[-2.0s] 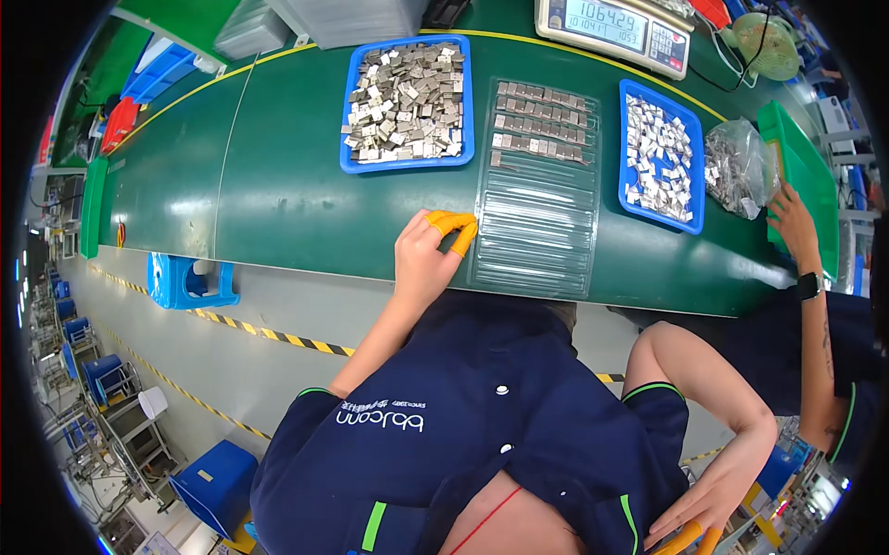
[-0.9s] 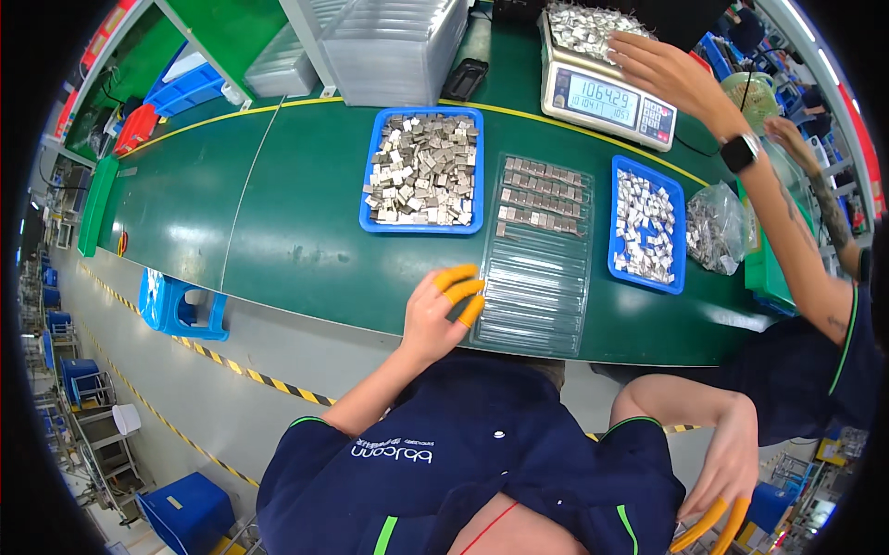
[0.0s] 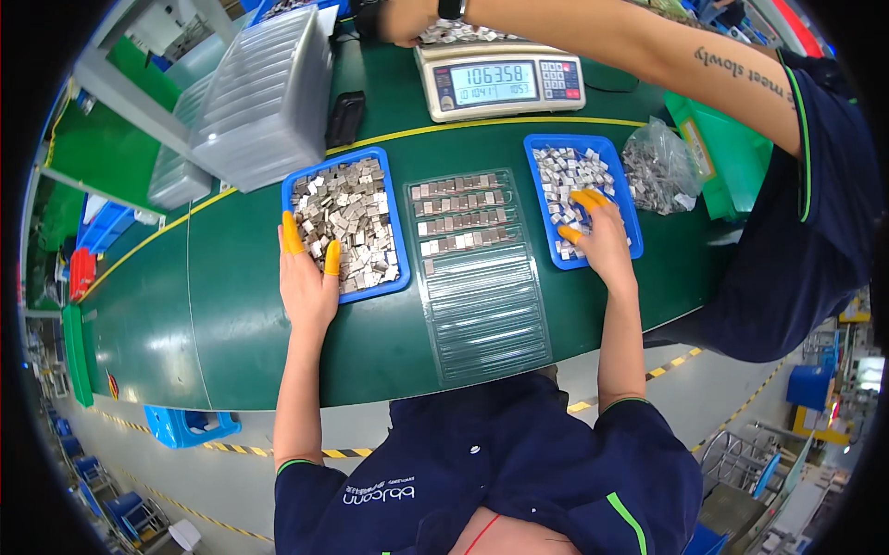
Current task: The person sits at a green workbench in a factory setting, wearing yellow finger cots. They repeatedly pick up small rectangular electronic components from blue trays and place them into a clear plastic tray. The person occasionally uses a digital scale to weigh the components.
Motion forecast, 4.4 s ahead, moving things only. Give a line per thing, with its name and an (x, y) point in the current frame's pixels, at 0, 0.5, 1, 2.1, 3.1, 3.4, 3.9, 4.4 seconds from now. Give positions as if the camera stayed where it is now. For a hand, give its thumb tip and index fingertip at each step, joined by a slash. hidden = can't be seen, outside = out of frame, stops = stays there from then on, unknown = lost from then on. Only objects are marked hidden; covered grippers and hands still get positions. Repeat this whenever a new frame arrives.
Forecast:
small metal shell: hidden hidden hidden (449, 287) (463, 294) (460, 293) (469, 318) (451, 257)
small white connector insert: hidden hidden hidden (459, 284) (474, 282) (471, 291) (476, 319) hidden
left hand: (330, 244)/(290, 218) (298, 256)/(288, 240) (303, 260)/(294, 247) (448, 301)/(445, 281) (455, 306)/(457, 290) (453, 305)/(455, 289) (460, 322)/(468, 317) (445, 322)/(439, 299)
right hand: (568, 228)/(580, 197) (561, 213)/(561, 187) (585, 205)/(591, 194) (468, 293)/(465, 276) (488, 290)/(487, 269) (481, 299)/(479, 279) (476, 323)/(469, 305) (464, 265)/(466, 252)

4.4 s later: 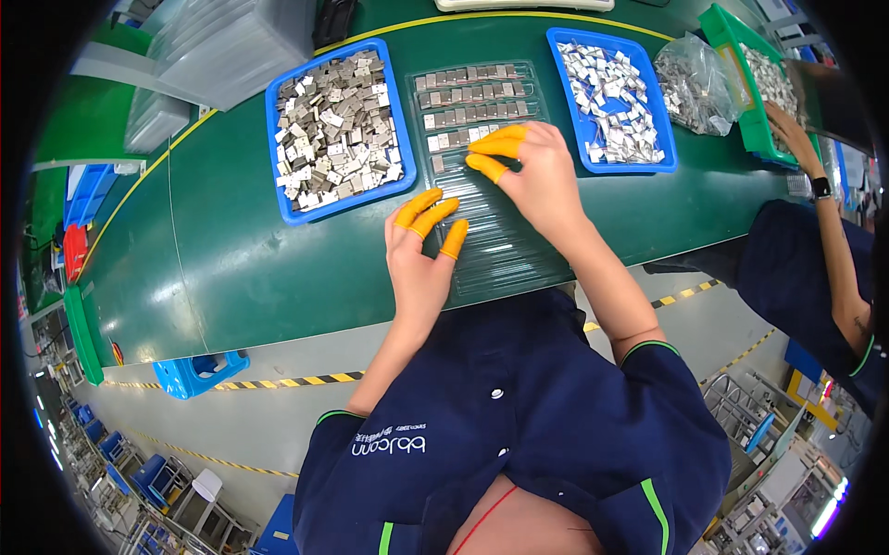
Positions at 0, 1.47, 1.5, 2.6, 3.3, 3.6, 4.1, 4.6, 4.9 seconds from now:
small metal shell: hidden hidden hidden (471, 147) (493, 177) (496, 175) (508, 192) (533, 251) (504, 216)
small white connector insert: hidden hidden hidden hidden (517, 167) (520, 169) (518, 187) (541, 249) hidden
left hand: (458, 230)/(451, 204) (395, 162)/(389, 151) (395, 158)/(389, 147) (472, 162)/(468, 137) (482, 192)/(482, 170) (483, 188)/(487, 169) (491, 205)/(495, 181) (513, 254)/(523, 237) (487, 251)/(494, 237)
right hand: (481, 163)/(483, 149) (604, 126)/(608, 115) (604, 126)/(609, 114) (514, 136)/(512, 119) (518, 174)/(514, 159) (520, 180)/(518, 165) (529, 196)/(529, 181) (535, 264)/(532, 236) (507, 252)/(508, 236)

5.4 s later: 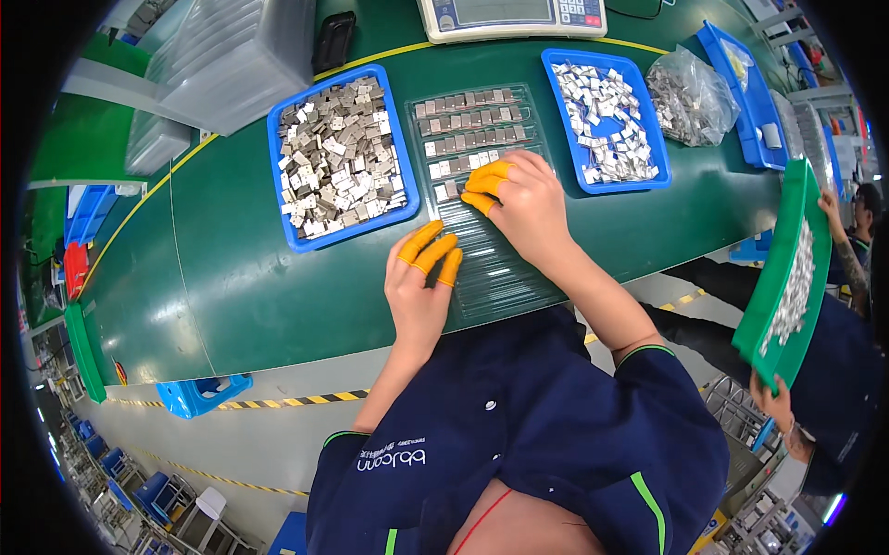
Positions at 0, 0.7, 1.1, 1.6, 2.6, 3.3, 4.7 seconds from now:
small metal shell: (463, 191) (461, 173) stops
left hand: (455, 259)/(451, 240) (461, 271)/(459, 251) (476, 277)/(464, 243) (497, 289)/(495, 245) (341, 196)/(317, 170) (317, 180)/(309, 169) (324, 178)/(317, 166)
right hand: (480, 197)/(478, 183) (501, 197)/(501, 184) (488, 384)/(454, 379) (489, 427)/(473, 415) (578, 133)/(581, 120) (593, 119)/(597, 98) (675, 94)/(693, 79)

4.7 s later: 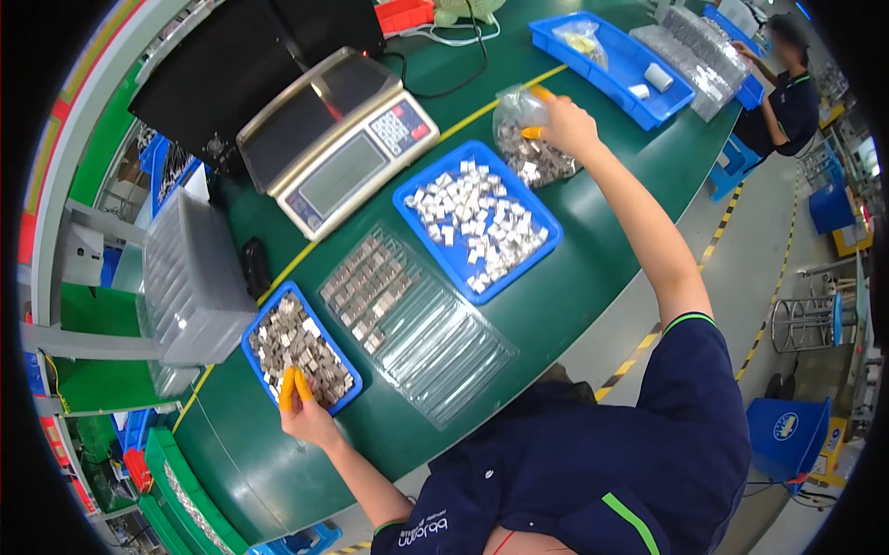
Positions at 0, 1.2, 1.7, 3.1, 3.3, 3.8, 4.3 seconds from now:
clear plastic bag of metal parts: (535, 139) (565, 72) stops
small metal shell: hidden hidden hidden (404, 365) (364, 338) (384, 333) (397, 341)
small white connector insert: hidden hidden hidden hidden (406, 294) (386, 326) (400, 338)
left hand: (297, 378)/(289, 370) (291, 380)/(280, 370) (289, 392)/(275, 382) (405, 379)/(392, 361) (361, 359)/(354, 338) (380, 346)/(374, 328) (393, 355)/(387, 339)
right hand: (535, 130)/(542, 100) (438, 312)/(408, 275) (427, 307)/(423, 302) (450, 239)/(448, 223) (412, 302)/(403, 283) (391, 325)/(385, 310) (407, 342)/(400, 327)

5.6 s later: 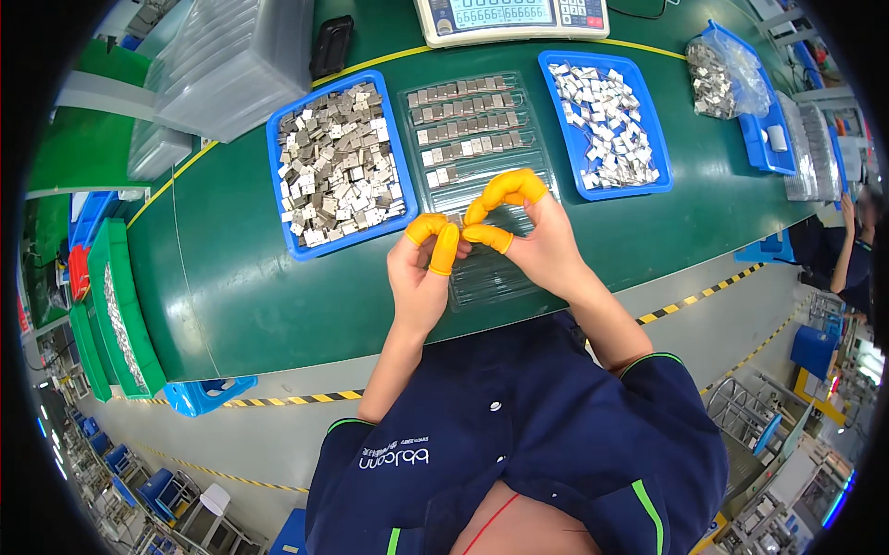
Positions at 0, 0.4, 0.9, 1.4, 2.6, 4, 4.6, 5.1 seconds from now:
small metal shell: (461, 230) (455, 230) (472, 169) (464, 172) stops
small metal shell: hidden hidden hidden hidden hidden (473, 200) (493, 214) (500, 224)
small white connector insert: hidden hidden hidden hidden hidden (561, 178) (501, 199) (507, 214)
left hand: (453, 233)/(454, 228) (448, 235)/(450, 230) (468, 248)/(463, 226) (491, 273)/(497, 255) (355, 198)/(347, 183) (458, 210)/(463, 190) (490, 228)/(480, 206) (485, 233)/(482, 212)
right hand: (472, 232)/(482, 206) (476, 233)/(473, 218) (494, 175)/(489, 163) (489, 177)/(489, 162) (629, 159)/(633, 149) (570, 176)/(560, 166) (515, 202)/(512, 189) (519, 218)/(523, 201)

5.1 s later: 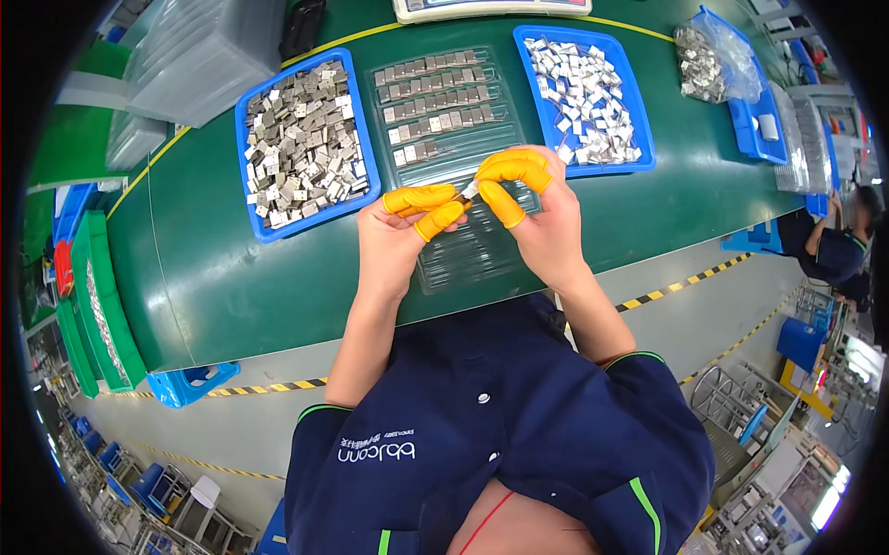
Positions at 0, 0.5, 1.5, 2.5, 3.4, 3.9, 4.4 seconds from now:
small metal shell: (463, 200) (451, 254) (438, 147) stops
small white connector insert: (471, 190) (461, 252) hidden hidden hidden hidden hidden
small metal shell: hidden hidden hidden hidden (452, 211) (473, 233) (453, 193)
small white connector insert: hidden hidden hidden (570, 124) (460, 212) (483, 236) (458, 192)
left hand: (448, 211)/(446, 189) (439, 255)/(443, 231) (384, 225)/(380, 203) (358, 171)/(338, 161) (440, 222)/(435, 198) (458, 236)/(458, 215) (440, 207)/(438, 183)
right hand: (484, 194)/(488, 176) (469, 256)/(459, 233) (463, 152)/(456, 135) (584, 123)/(577, 107) (470, 215)/(472, 196) (479, 236)/(470, 219) (464, 205)/(462, 186)

